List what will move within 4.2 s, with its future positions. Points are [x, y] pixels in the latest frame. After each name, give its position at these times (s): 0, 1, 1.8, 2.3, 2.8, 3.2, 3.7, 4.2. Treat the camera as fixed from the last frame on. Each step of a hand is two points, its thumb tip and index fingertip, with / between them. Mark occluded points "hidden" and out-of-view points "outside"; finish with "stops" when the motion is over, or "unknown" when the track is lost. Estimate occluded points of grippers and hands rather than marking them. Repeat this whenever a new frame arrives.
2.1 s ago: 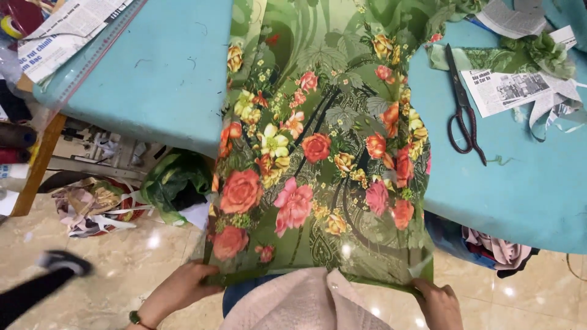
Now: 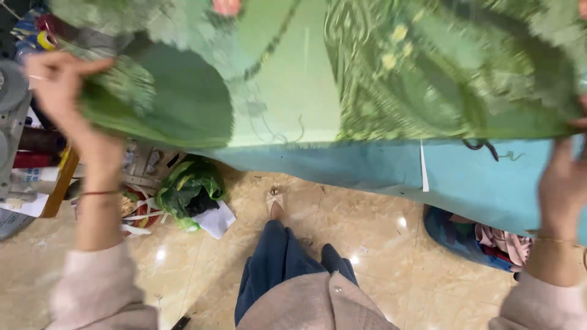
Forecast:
green floral fabric: [321, 60] [314, 76] [316, 118] [319, 61] [315, 30] [315, 26] [317, 25] [315, 35]
left hand: [95, 60]/[90, 66] [207, 154]/[203, 154] [192, 244]/[191, 243] [187, 92]/[189, 86] [209, 33]/[210, 30] [208, 28]/[204, 25] [210, 93]/[193, 79] [200, 123]/[195, 127]

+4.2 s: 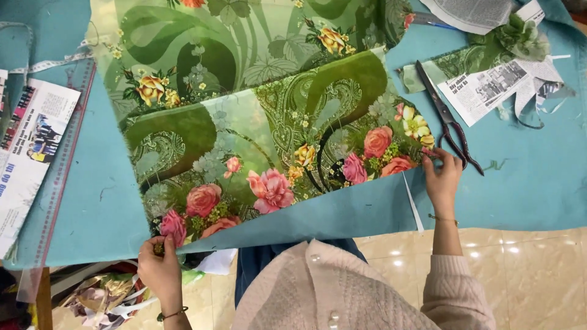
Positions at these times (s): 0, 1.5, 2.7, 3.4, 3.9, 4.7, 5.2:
green floral fabric: [261, 96] [253, 99] [251, 96] [261, 96] [255, 88] [253, 85] [257, 89]
left hand: [168, 238]/[164, 243] [157, 240]/[158, 244] [141, 241]/[138, 241] [159, 134]/[148, 130] [143, 118]/[134, 118] [162, 254]/[165, 248] [179, 230]/[183, 230]
right hand: [427, 158]/[435, 150] [429, 152]/[431, 151] [431, 151]/[435, 149] [370, 64]/[371, 52] [374, 49]/[378, 46] [446, 166]/[437, 163] [427, 152]/[423, 154]

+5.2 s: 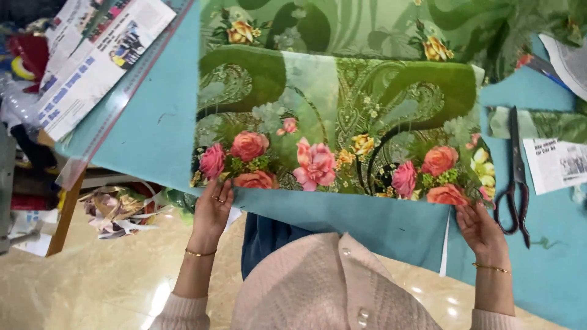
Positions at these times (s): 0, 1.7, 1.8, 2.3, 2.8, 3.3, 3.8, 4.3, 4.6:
green floral fabric: [338, 73] hidden [380, 7] [342, 76] [338, 91] stops

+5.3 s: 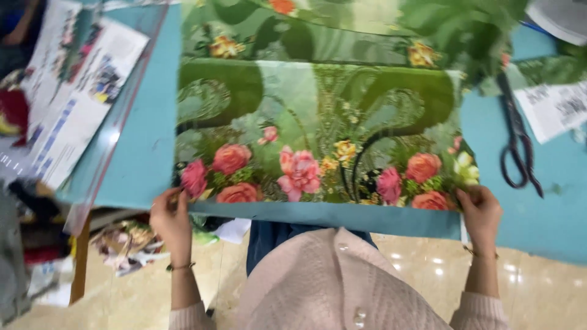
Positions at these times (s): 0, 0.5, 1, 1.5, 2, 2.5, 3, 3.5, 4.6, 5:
left hand: [182, 193]/[179, 189] [184, 185]/[172, 179] [175, 190]/[163, 182] [178, 192]/[163, 183] [237, 95]/[229, 73] [246, 84]/[237, 59] [245, 82]/[236, 54] [245, 82]/[235, 54] [299, 119]/[289, 90] [320, 134]/[313, 107]
right hand: [459, 191]/[467, 189] [469, 186]/[473, 188] [472, 187]/[477, 180] [463, 187]/[472, 181] [451, 94]/[451, 84] [463, 54]/[452, 49] [474, 49]/[490, 50] [479, 48]/[486, 42] [380, 141]/[395, 118] [416, 173]/[435, 158]

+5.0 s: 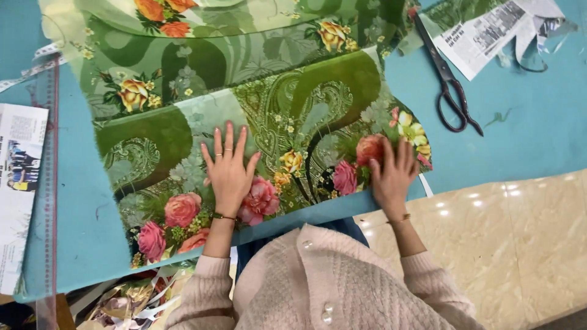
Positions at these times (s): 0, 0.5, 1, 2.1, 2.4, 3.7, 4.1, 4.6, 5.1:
left hand: [261, 154]/[245, 128] [199, 208]/[173, 193] [191, 216]/[164, 203] [218, 200]/[192, 185] [181, 207]/[151, 195] [104, 105]/[93, 110] [98, 111]/[86, 115] [189, 116]/[171, 96] [181, 139]/[150, 122]
right hand: [370, 158]/[384, 139] [443, 165]/[448, 157] [428, 165]/[430, 168] [361, 154]/[364, 131] [367, 146]/[371, 120] [326, 95]/[329, 66] [325, 98]/[327, 69] [314, 87]/[315, 60] [316, 90]/[323, 56]

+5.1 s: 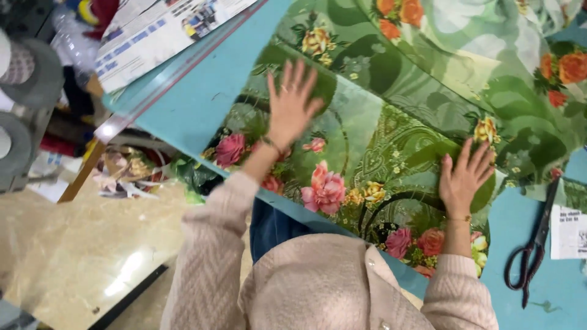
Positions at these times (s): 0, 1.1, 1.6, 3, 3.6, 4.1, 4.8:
newspaper pattern with blue headline: [160, 32] [160, 32] [160, 32] [160, 32] [160, 32] [171, 27] [196, 53]
left hand: [325, 99]/[315, 68] [217, 172]/[204, 163] [225, 165]/[226, 167] [232, 154]/[215, 146] [280, 162]/[275, 133] [186, 59]/[187, 34] [225, 73]/[221, 53]
right hand: [446, 156]/[473, 139] [503, 305]/[502, 297] [471, 303]/[464, 298] [490, 283]/[506, 281] [437, 241]/[461, 227] [444, 244]/[472, 232] [423, 240]/[450, 225]

